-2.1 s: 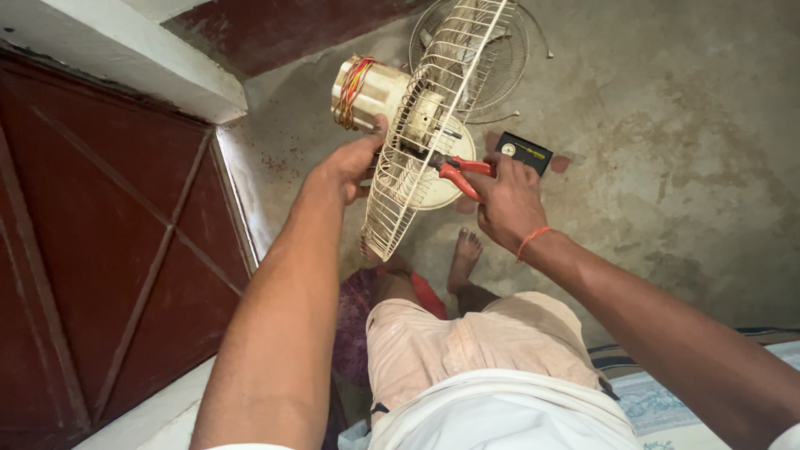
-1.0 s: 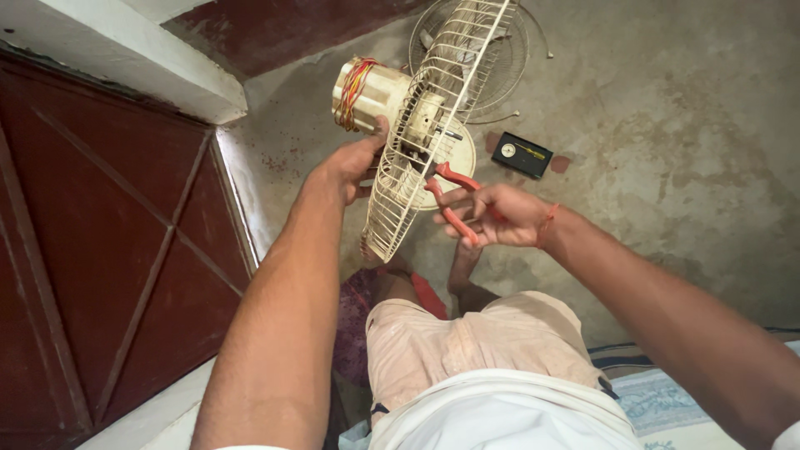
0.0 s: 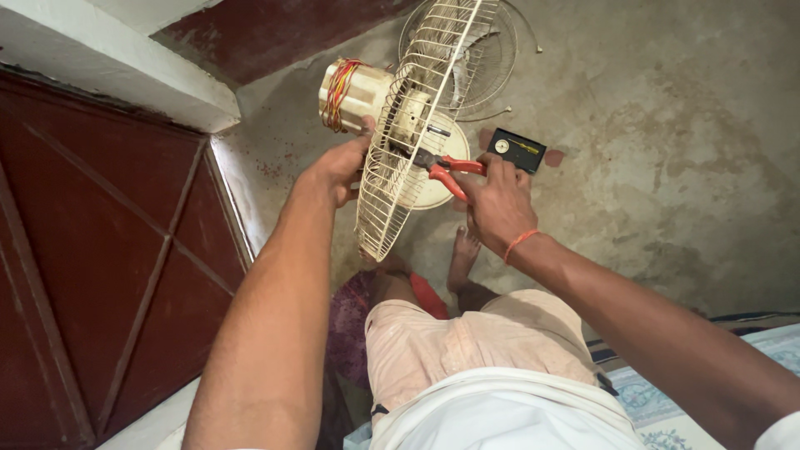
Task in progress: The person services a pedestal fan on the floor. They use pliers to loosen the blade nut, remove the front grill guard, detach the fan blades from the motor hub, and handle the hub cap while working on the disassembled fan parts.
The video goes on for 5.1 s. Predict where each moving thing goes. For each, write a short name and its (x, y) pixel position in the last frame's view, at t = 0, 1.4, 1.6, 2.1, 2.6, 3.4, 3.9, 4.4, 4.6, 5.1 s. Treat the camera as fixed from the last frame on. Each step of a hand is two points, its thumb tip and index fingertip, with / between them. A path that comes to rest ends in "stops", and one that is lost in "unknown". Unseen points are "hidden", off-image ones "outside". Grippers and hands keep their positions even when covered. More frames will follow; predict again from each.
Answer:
red-handled pliers: (445, 169) (444, 166) (444, 168) (452, 178) (444, 166) (447, 173) (445, 166) (444, 185) (447, 188) (455, 168)
right hand: (471, 203)/(451, 172) (471, 198)/(449, 167) (465, 199)/(450, 171) (474, 208)/(449, 185) (469, 198)/(447, 168) (474, 202)/(453, 179) (468, 200)/(450, 169) (463, 202)/(440, 204) (472, 212)/(450, 210) (485, 203)/(465, 175)

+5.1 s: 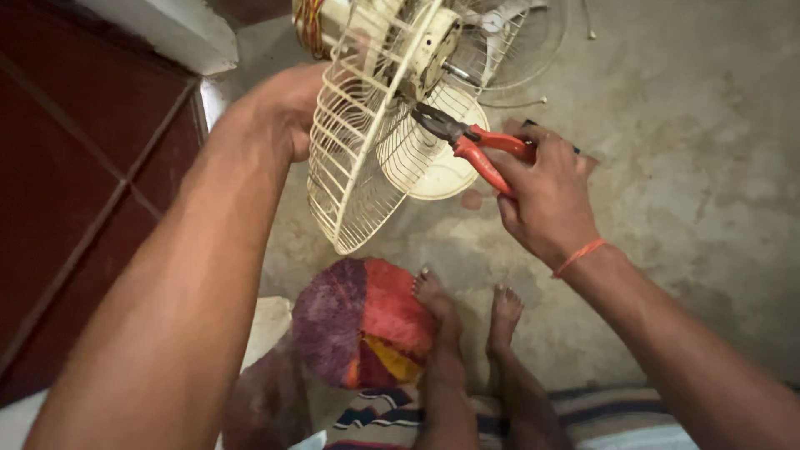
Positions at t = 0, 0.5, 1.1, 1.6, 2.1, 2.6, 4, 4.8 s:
red-handled pliers: (475, 143) (471, 128) (474, 130) (462, 149) (475, 136) (470, 125) (472, 153) (481, 129)
left hand: (382, 63)/(397, 91) (389, 38)/(407, 79) (412, 76)/(406, 88) (404, 75)/(402, 89) (400, 67)/(401, 84) (405, 78)/(401, 90) (400, 72)/(398, 87) (398, 19)/(410, 84)
right hand: (507, 196)/(487, 154) (505, 183)/(481, 138) (509, 179)/(483, 135) (499, 196)/(448, 140) (515, 184)/(485, 138) (508, 167)/(480, 130) (511, 184)/(464, 170) (519, 177)/(494, 137)

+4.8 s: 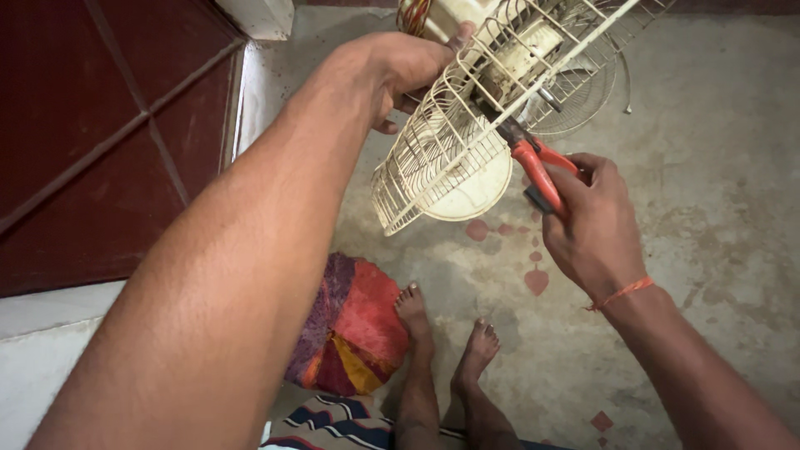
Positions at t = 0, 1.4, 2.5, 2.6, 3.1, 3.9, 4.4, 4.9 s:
red-handled pliers: (528, 155) (528, 161) (520, 159) (519, 157) (520, 157) (516, 172) (510, 171) (518, 158)
left hand: (484, 27)/(473, 93) (492, 37)/(478, 107) (486, 32)/(478, 93) (482, 32)/(475, 92) (470, 37)/(460, 95) (470, 49)/(458, 90) (465, 46)/(456, 96) (474, 45)/(464, 94)
right hand: (551, 212)/(538, 167) (553, 219)/(536, 173) (540, 206)/(557, 161) (538, 204)/(547, 146) (518, 208)/(521, 192) (544, 177)/(513, 183) (532, 223)/(523, 167) (537, 210)/(530, 162)

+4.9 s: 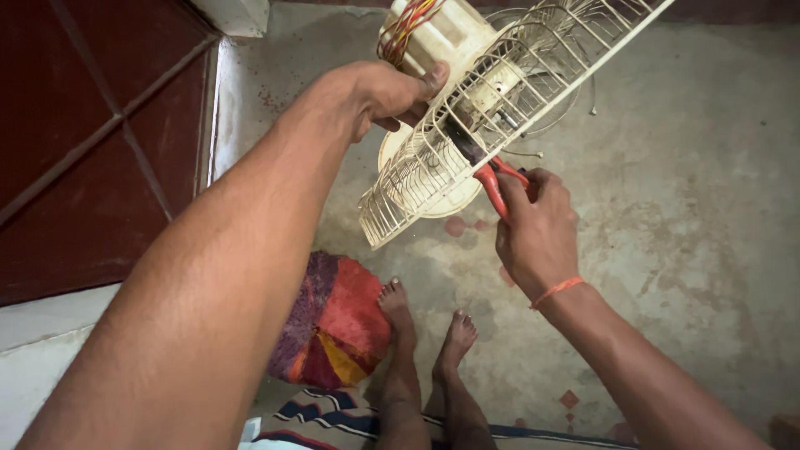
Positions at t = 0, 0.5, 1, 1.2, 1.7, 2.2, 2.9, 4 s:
red-handled pliers: (491, 172) (496, 171) (489, 169) (488, 172) (488, 180) (489, 186) (613, 223) outside
left hand: (451, 70)/(442, 111) (452, 73)/(443, 114) (452, 67)/(436, 115) (448, 71)/(433, 119) (447, 74)/(442, 116) (371, 92)/(379, 119) (406, 218)/(428, 206) (560, 112)/(765, 22)
right hand: (508, 219)/(502, 177) (516, 216)/(507, 176) (515, 211)/(500, 175) (510, 214)/(497, 172) (506, 222)/(499, 211) (513, 231)/(487, 210) (614, 264)/(606, 196) outside

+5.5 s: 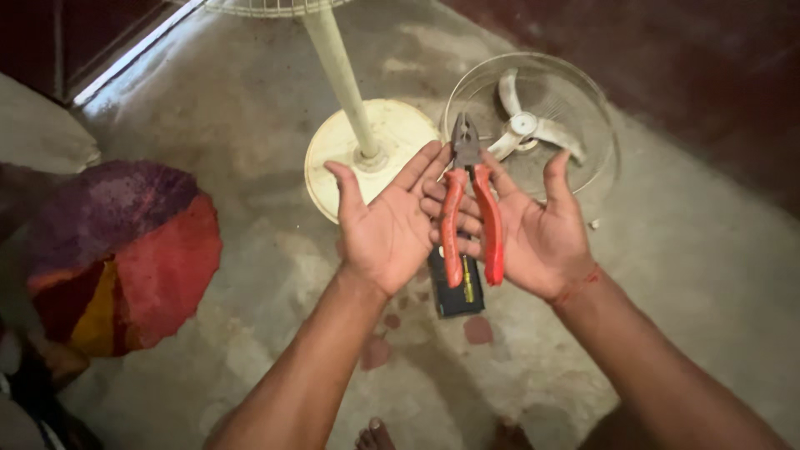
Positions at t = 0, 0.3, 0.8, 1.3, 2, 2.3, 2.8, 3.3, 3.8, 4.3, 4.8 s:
red-handled pliers: (470, 196) (452, 229) (442, 226) (445, 231) (456, 238) (462, 236) (465, 251) (463, 260) (457, 264) (449, 269) (444, 271)
left hand: (318, 160)/(443, 143) (339, 183)/(439, 173) (343, 184)/(435, 178) (354, 174)/(437, 171) (382, 176)/(456, 182) (392, 174)/(458, 187) (418, 182)/(453, 210) (422, 190)/(451, 215) (425, 205)/(451, 225) (448, 240)/(458, 233) (438, 250)/(448, 243)
right hand: (570, 146)/(461, 145) (533, 170)/(451, 169) (515, 174)/(442, 177) (509, 168)/(442, 173) (506, 178)/(447, 193) (503, 179)/(456, 192) (487, 198)/(457, 222) (481, 208)/(460, 231) (474, 215)/(453, 238) (474, 214)/(453, 241) (494, 198)/(472, 220)

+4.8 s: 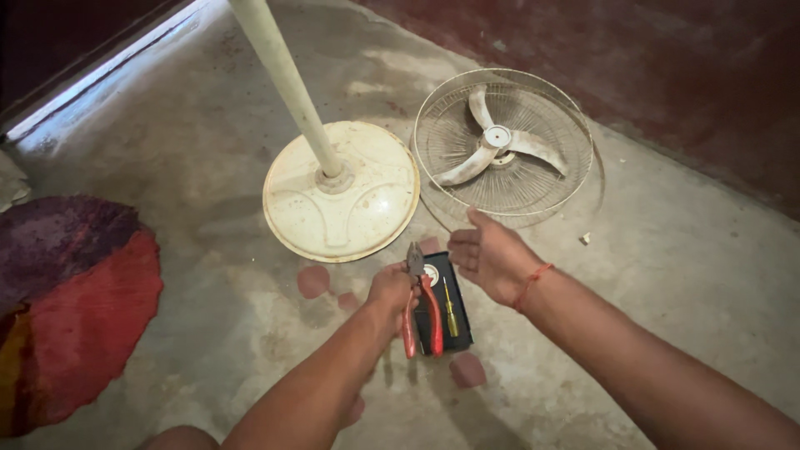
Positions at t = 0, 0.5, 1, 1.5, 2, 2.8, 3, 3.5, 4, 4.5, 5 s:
red-handled pliers: (420, 297) (438, 277) (438, 274) (444, 291) (446, 298) (447, 300) (445, 301) (444, 301) (444, 301) (444, 301) hidden
left hand: (415, 277)/(426, 269) (381, 229)/(427, 247) (383, 219)/(430, 244) (406, 233)/(444, 249) (418, 248)/(461, 271) (424, 249)/(452, 268) (422, 248)/(451, 271) (399, 127)/(459, 127) (420, 46)/(497, 46) (429, 91)/(479, 102) (443, 125)/(456, 142)
right hand: (472, 210)/(450, 239) (466, 213)/(447, 244) (462, 216)/(440, 245) (460, 243)/(437, 265) (460, 250)/(434, 272) (470, 250)/(444, 276) (473, 250)/(448, 279) (587, 147)/(529, 135) (668, 62)/(584, 62) (580, 117)/(532, 117) (499, 167)/(506, 164)

